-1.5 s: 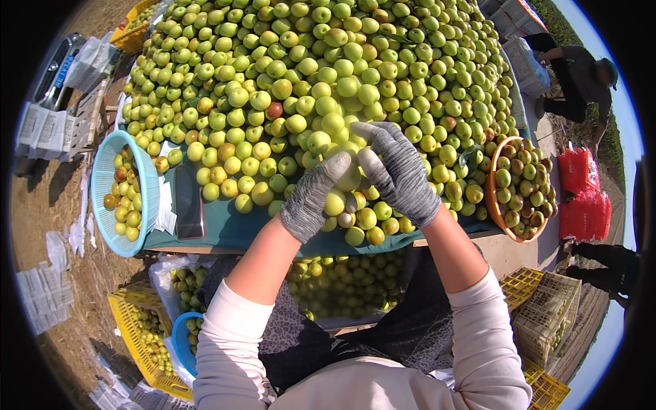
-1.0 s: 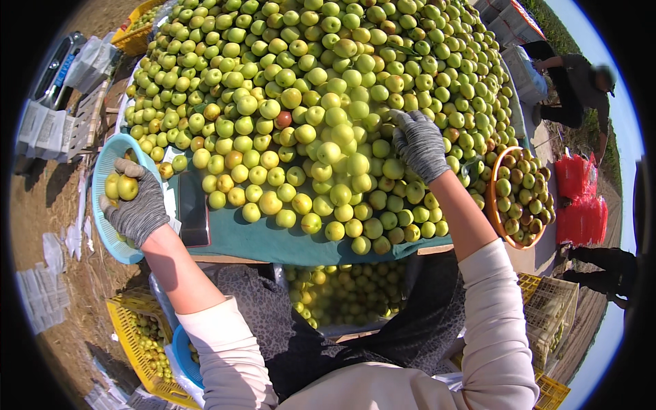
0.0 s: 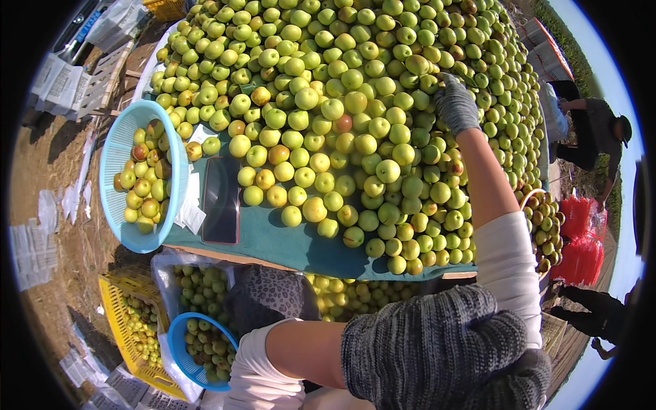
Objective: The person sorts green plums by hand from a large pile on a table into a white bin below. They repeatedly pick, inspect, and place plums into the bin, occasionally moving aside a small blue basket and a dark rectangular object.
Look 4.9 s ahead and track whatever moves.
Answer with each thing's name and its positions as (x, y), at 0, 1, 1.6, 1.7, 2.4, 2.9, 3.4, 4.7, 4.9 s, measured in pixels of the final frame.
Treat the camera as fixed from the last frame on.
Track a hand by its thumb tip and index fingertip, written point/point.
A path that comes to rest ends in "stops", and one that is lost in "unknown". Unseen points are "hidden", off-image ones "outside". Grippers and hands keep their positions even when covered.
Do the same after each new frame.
red-brown plum: hidden (370, 182) (368, 193) (367, 192) (360, 186) (185, 169) hidden hidden hidden
yellow-green plum: hidden hidden (374, 166) (374, 163) (348, 157) (158, 166) hidden hidden hidden
brownish green plum: hidden hidden hidden hidden (432, 90) (180, 138) hidden hidden hidden
left hand: (488, 358)/(507, 377) (373, 149)/(382, 149) (368, 147)/(377, 150) (367, 145)/(380, 150) (327, 131)/(371, 125) (137, 171)/(168, 115) (134, 192)/(149, 141) (331, 136)/(350, 137) (359, 199)/(342, 186)
right hand: (436, 95)/(440, 78) (456, 58)/(462, 58) (430, 76)/(427, 66) (462, 34)/(464, 28) (425, 95)/(424, 76) (432, 82)/(437, 68) (409, 97)/(418, 95) (462, 185)/(467, 161) (461, 248)/(460, 236)

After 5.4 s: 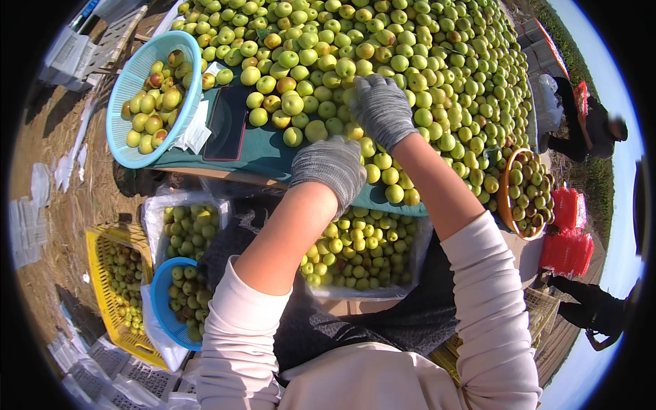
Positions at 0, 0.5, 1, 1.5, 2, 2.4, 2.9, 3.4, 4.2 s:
handful of green plums: hidden hidden hidden hidden (386, 175) (400, 191) (394, 239) (386, 234) hidden
left hand: (359, 166)/(344, 153) (369, 196)/(369, 173) (362, 195)/(364, 180) (347, 184)/(347, 140) (374, 196)/(368, 134) (395, 215)/(389, 167) (388, 250)/(390, 230) (373, 234)/(374, 221) (376, 252)/(382, 243)
right hand: (353, 102)/(361, 81) (358, 81)/(371, 64) (215, 233)/(198, 154) (443, 209)/(433, 200) (425, 188)/(403, 181) (429, 178)/(396, 174) (412, 233)/(399, 231) (399, 237)/(407, 233) (395, 256)/(398, 250)

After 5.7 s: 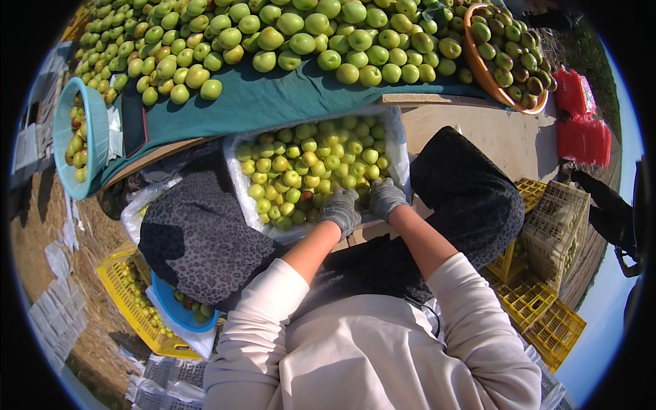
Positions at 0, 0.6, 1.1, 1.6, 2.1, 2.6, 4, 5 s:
large green plum: hidden hidden hidden hidden hidden hidden (263, 57) (227, 31)
brown-spotted yellow plum: hidden hidden hidden hidden hidden hidden (313, 33) (214, 16)
left hand: (356, 214)/(352, 198) (363, 218)/(362, 194) (364, 212)/(365, 189) (342, 170)/(329, 139) (255, 127)/(250, 100) (247, 102)/(241, 82) (273, 28)/(286, 33) (186, 14)/outside
right hand: (371, 201)/(376, 188) (384, 179)/(387, 171) (383, 169)/(385, 169) (325, 190)/(327, 185) (281, 233)/(276, 222) (311, 130)/(295, 116) (307, 41)/(312, 26) outside

